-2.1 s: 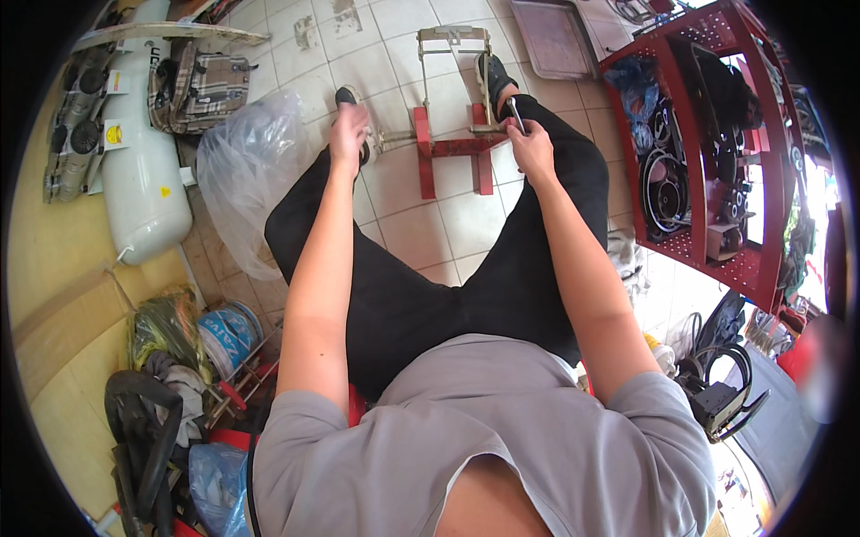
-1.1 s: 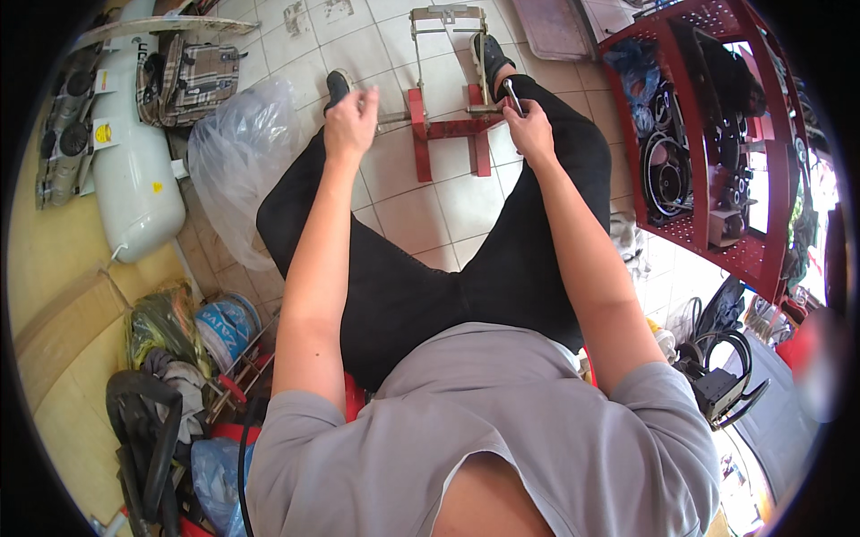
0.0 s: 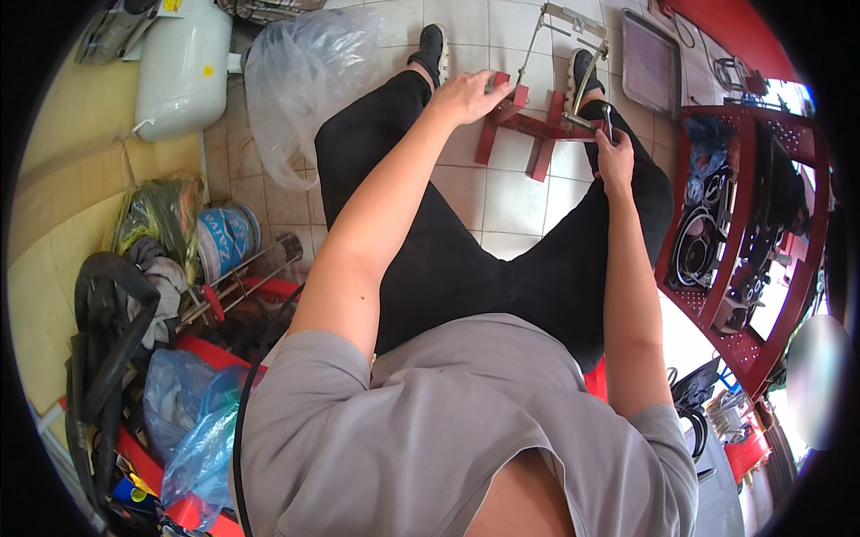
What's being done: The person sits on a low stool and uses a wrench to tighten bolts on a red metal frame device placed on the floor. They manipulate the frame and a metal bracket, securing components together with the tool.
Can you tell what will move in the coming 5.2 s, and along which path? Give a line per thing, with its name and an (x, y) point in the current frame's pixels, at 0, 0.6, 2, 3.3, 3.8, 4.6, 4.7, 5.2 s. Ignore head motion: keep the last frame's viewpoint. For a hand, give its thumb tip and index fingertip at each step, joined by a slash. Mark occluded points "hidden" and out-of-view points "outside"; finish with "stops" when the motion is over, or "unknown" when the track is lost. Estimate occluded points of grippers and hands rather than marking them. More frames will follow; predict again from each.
left hand: (506, 82)/(487, 71) (479, 92)/(468, 81) (481, 76)/(475, 82) (455, 52)/(482, 67) (449, 37)/(473, 50) (457, 44)/(466, 56) (473, 67)/(474, 88) (448, 40)/(481, 53)

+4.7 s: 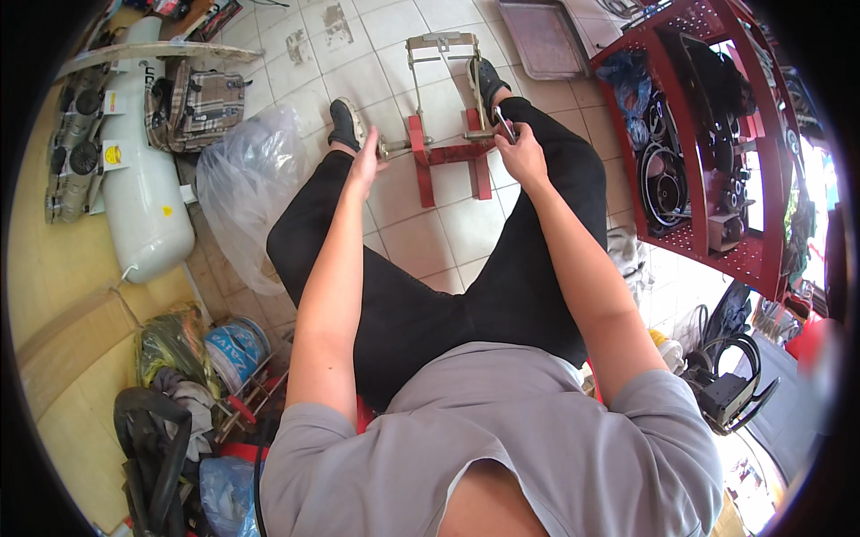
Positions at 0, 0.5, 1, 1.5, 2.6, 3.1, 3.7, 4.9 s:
silver wrench: (505, 126) (503, 124) (502, 126) (502, 123) (504, 123) (506, 124) (507, 125) (488, 122)
left hand: (372, 129)/(385, 145) (335, 120)/(371, 114) (350, 121)/(365, 125) (356, 124)/(380, 128) (373, 125)/(392, 129) (344, 117)/(368, 113) (343, 122)/(367, 127) (360, 123)/(383, 125)
right hand: (501, 136)/(515, 127) (498, 136)/(513, 128) (497, 136)/(513, 127) (498, 135)/(514, 125) (499, 135)/(517, 126) (500, 135)/(517, 126) (499, 136)/(517, 126) (490, 135)/(497, 130)

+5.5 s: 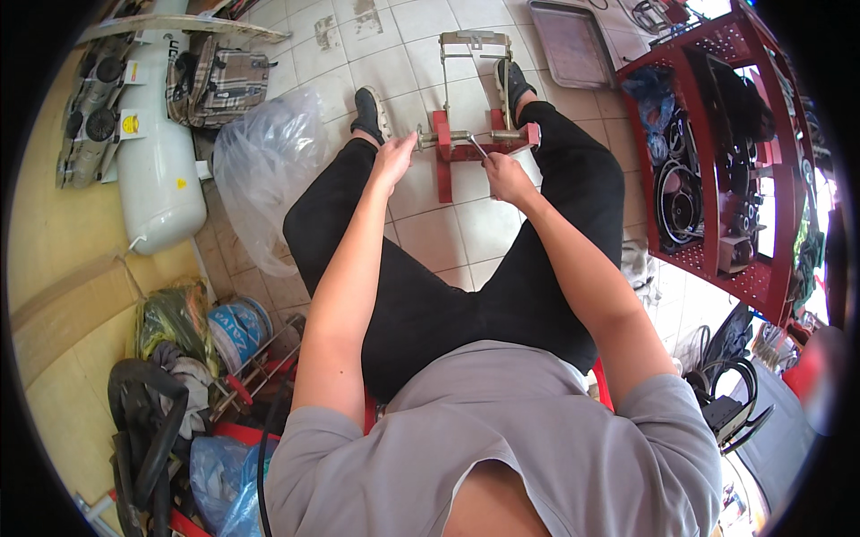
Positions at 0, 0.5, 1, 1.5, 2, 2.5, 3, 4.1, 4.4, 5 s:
left hand: (413, 130)/(411, 145) (412, 124)/(418, 145) (396, 113)/(411, 114) (379, 111)/(396, 112) (399, 119)/(404, 117) (425, 140)/(414, 144) (428, 142)/(414, 136) (433, 149)/(413, 154) (433, 156)/(415, 117) (406, 108)/(406, 117)

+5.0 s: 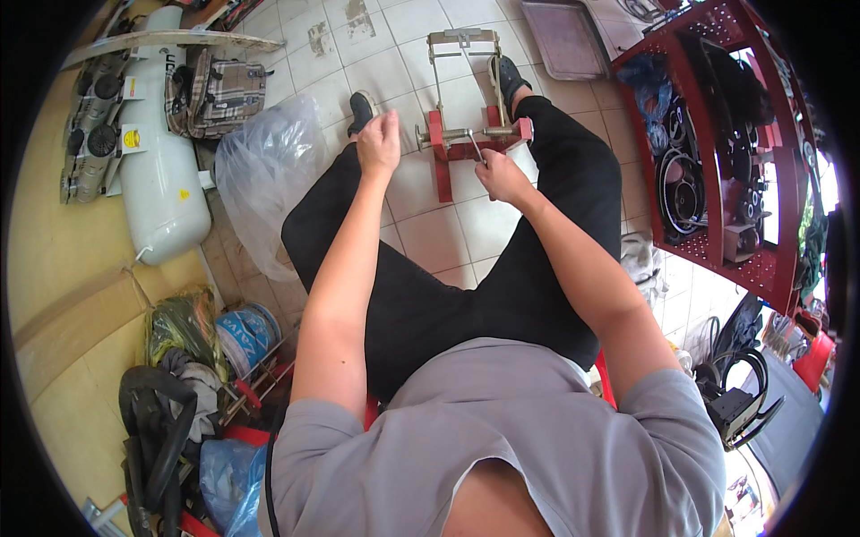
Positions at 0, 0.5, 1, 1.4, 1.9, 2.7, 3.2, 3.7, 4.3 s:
left hand: (397, 110)/(399, 119) (434, 144)/(417, 131) (432, 100)/(409, 106) (458, 173)/(424, 175) (450, 221)/(414, 195) (432, 170)/(403, 111) (427, 171)/(398, 120) (426, 171)/(403, 123) (429, 174)/(407, 112)

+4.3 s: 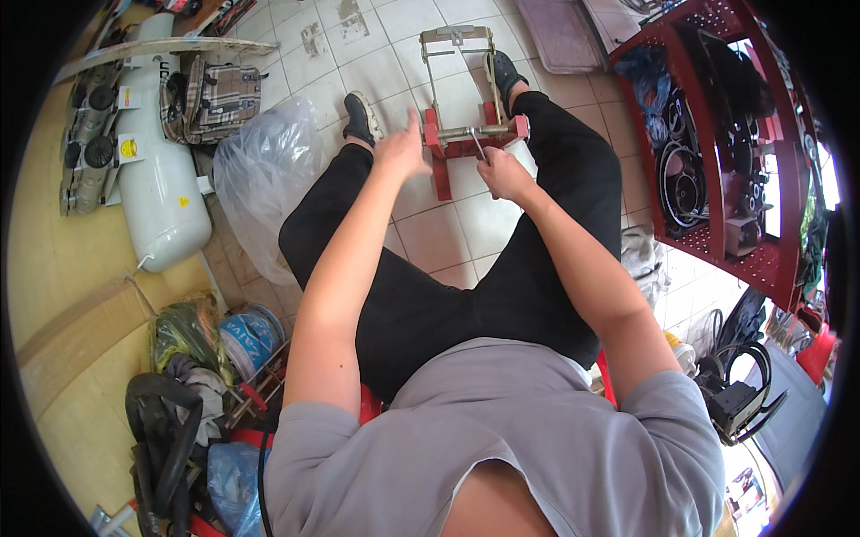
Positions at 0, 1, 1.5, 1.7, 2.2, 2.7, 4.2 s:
left hand: (427, 174)/(403, 112) (434, 156)/(418, 117) (415, 119)/(412, 137) (384, 111)/(405, 123) (391, 114)/(403, 132) (423, 124)/(426, 141) (423, 129)/(421, 131)

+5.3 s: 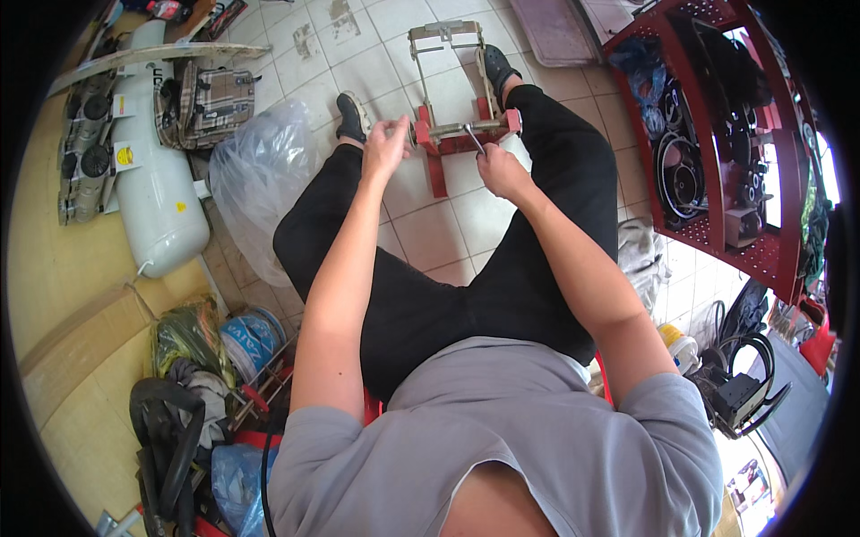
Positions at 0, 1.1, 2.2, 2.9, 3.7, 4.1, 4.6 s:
silver wrench: (476, 141) (472, 142) (502, 119) (493, 126) (472, 148) stops
left hand: (399, 113)/(397, 122) (401, 112)/(387, 119) (395, 112)/(405, 125) (395, 119)/(403, 130) (401, 122)/(396, 128) (401, 123)/(397, 130) (399, 124)/(407, 151)
right hand: (481, 154)/(486, 158) (478, 159)/(485, 162) (490, 120)/(494, 126) (480, 127)/(481, 123) (469, 152)/(471, 140) stops

